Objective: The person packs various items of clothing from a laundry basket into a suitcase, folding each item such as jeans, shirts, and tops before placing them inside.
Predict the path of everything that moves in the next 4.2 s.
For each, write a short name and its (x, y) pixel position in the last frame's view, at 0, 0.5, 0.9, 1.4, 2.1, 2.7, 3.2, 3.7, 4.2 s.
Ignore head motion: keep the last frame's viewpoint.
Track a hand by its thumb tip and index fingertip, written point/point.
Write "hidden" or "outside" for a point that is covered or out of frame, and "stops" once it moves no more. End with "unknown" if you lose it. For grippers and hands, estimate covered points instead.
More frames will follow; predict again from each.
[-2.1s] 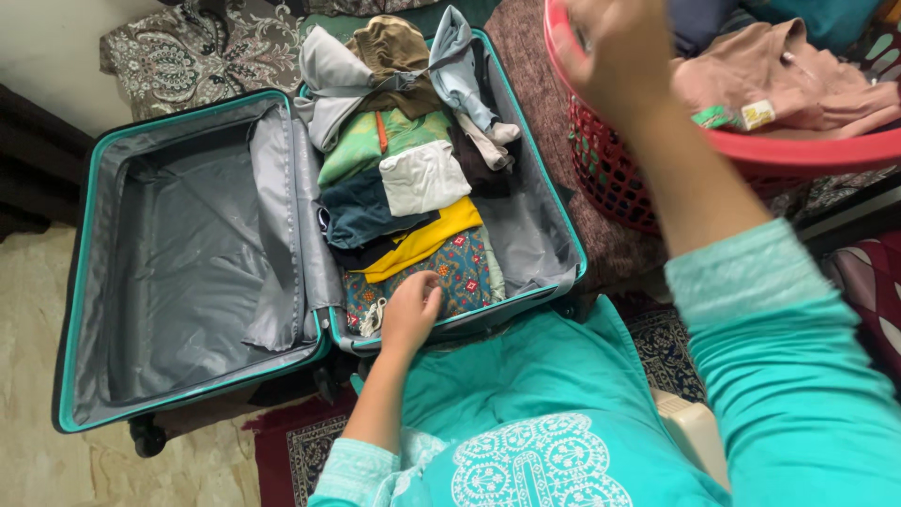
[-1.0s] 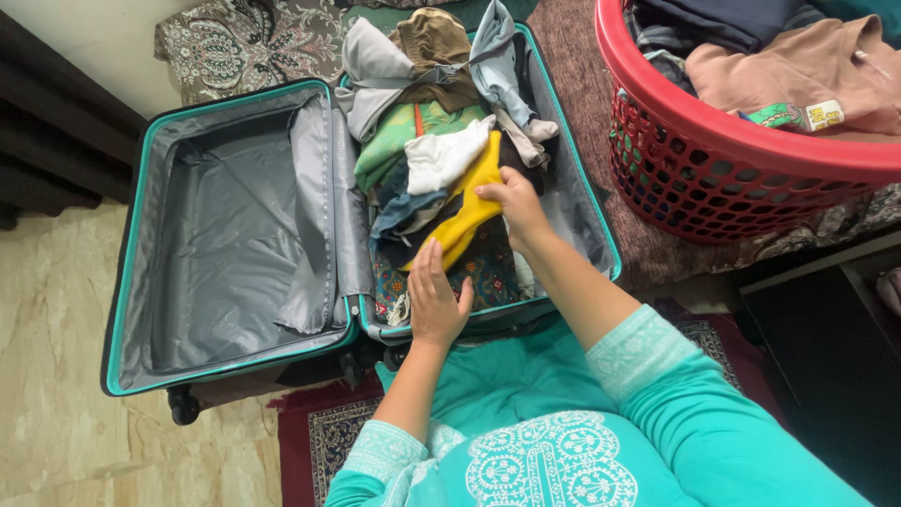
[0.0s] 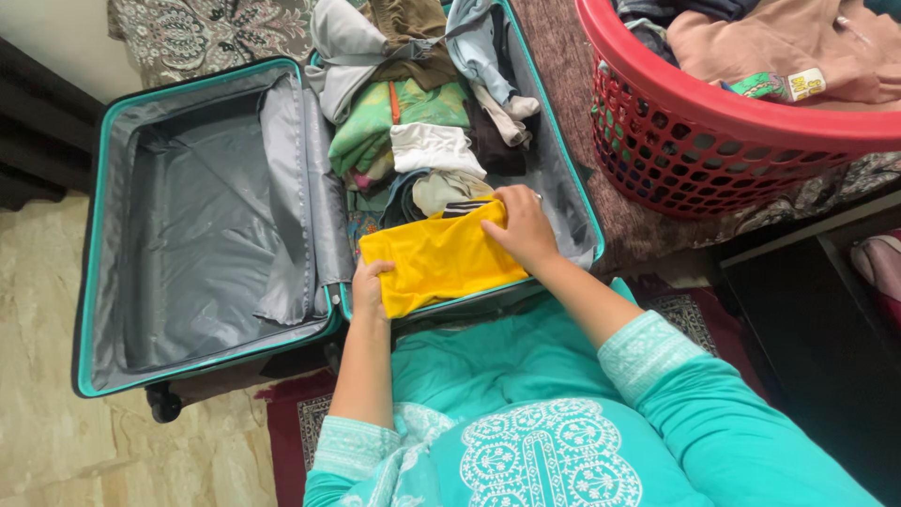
yellow shirt with striped trim: (441, 258) (438, 263) (444, 250) (408, 267) (363, 282) (441, 305) (501, 401) (514, 418) (510, 413)
left hand: (391, 263)/(386, 236) (376, 264)/(345, 246) (415, 266)/(416, 252) (337, 271)/(324, 253) (231, 303)/(217, 289) (236, 360)/(197, 338) (343, 422)/(321, 390) (426, 440)/(437, 419) (336, 411)/(351, 385)
right hand: (484, 225)/(490, 202) (481, 249)/(506, 217) (444, 291)/(440, 258) (488, 242)/(514, 209) (488, 252)/(507, 233) (626, 241)/(620, 219) (657, 370)/(672, 340) (628, 394)/(625, 321) (682, 293)/(678, 291)

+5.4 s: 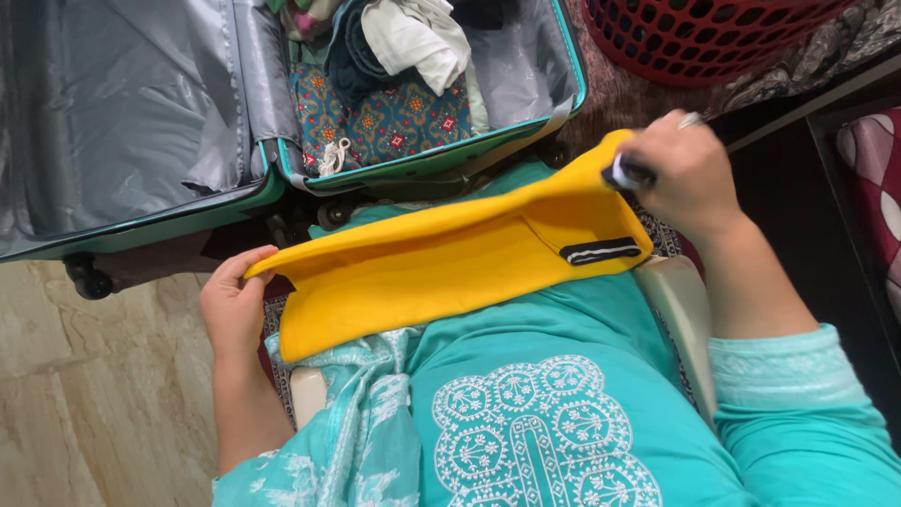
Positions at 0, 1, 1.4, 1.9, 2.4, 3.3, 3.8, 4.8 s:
left hand: (263, 269)/(269, 248) (380, 300)/(373, 264) (387, 306)/(380, 266) (388, 306)/(381, 264) (357, 282)/(366, 270) (363, 276)/(367, 259) (331, 267)/(312, 275) (275, 257)/(271, 254)
right hand: (633, 163)/(630, 145) (591, 213)/(571, 191) (596, 270)/(570, 211) (620, 173)/(625, 158) (602, 261)/(611, 239) (600, 167)/(599, 145) (553, 253)/(566, 245) (522, 215)/(543, 215)

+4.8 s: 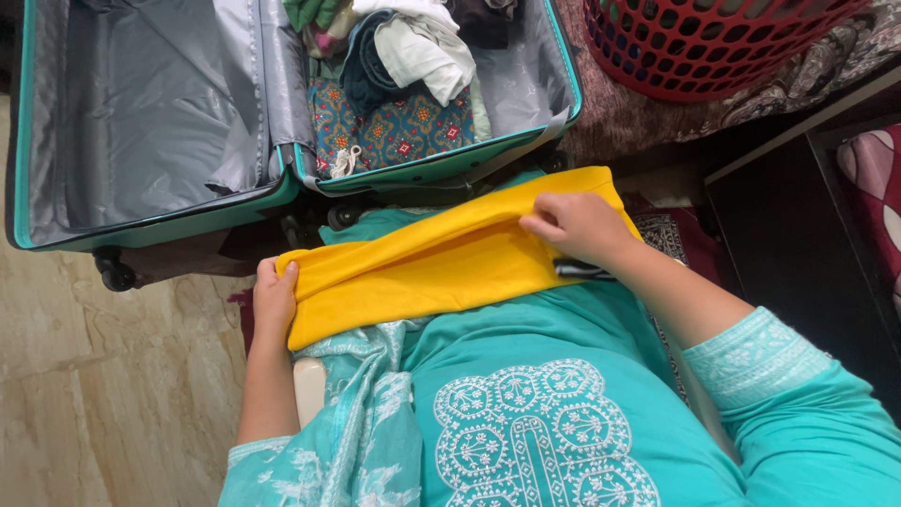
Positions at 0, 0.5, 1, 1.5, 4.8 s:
yellow shirt with striped trim: (453, 258) (450, 260) (532, 228) (577, 219) outside
left hand: (292, 263)/(289, 261) (303, 261)/(295, 238) (503, 203)/(487, 143) (545, 264)/(549, 218) (472, 200)/(481, 198)
right hand: (527, 224)/(547, 225) (532, 228)/(543, 227) (629, 130)/(557, 158) (605, 208)/(601, 185) outside

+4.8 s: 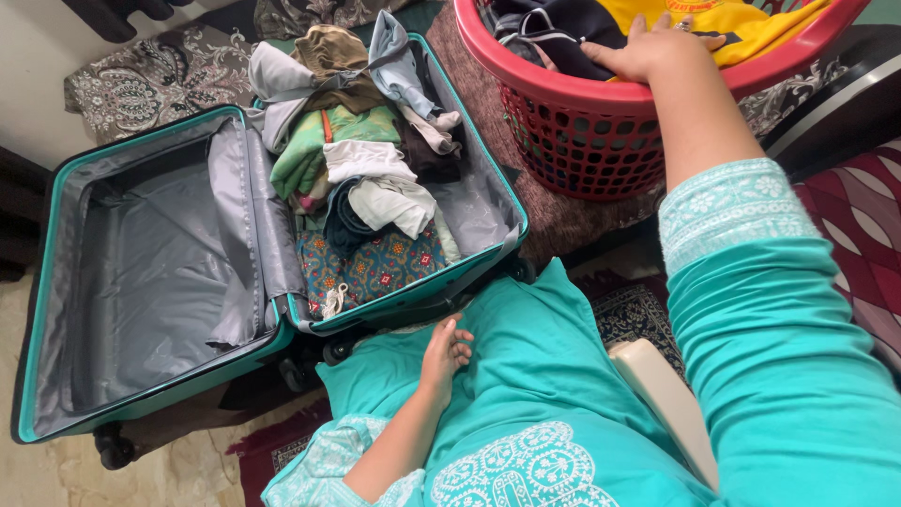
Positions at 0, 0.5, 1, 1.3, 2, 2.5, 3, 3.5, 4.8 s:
yellow shirt with striped trim: (725, 25) (731, 48) (588, 189) stops
small off-white cloth: (393, 204) (393, 204) (393, 204) (389, 205) (422, 307) (449, 339) (447, 361) (421, 343) (438, 314)
left hand: (450, 322)/(460, 316) (455, 324)/(464, 317) (471, 329)/(470, 318) (469, 328)/(469, 316) (410, 333)/(418, 312) (425, 317)/(434, 310) (411, 342)/(400, 333) (460, 373)/(448, 358) (377, 310)/(398, 314)
right hand: (585, 50)/(642, 14) (580, 78)/(572, 44) (542, 38)/(549, 36) (409, 230)/(417, 178) (452, 369)/(433, 362) (461, 326)/(469, 311) (455, 358)/(451, 336) (480, 304)/(414, 337) (461, 295)/(431, 285)

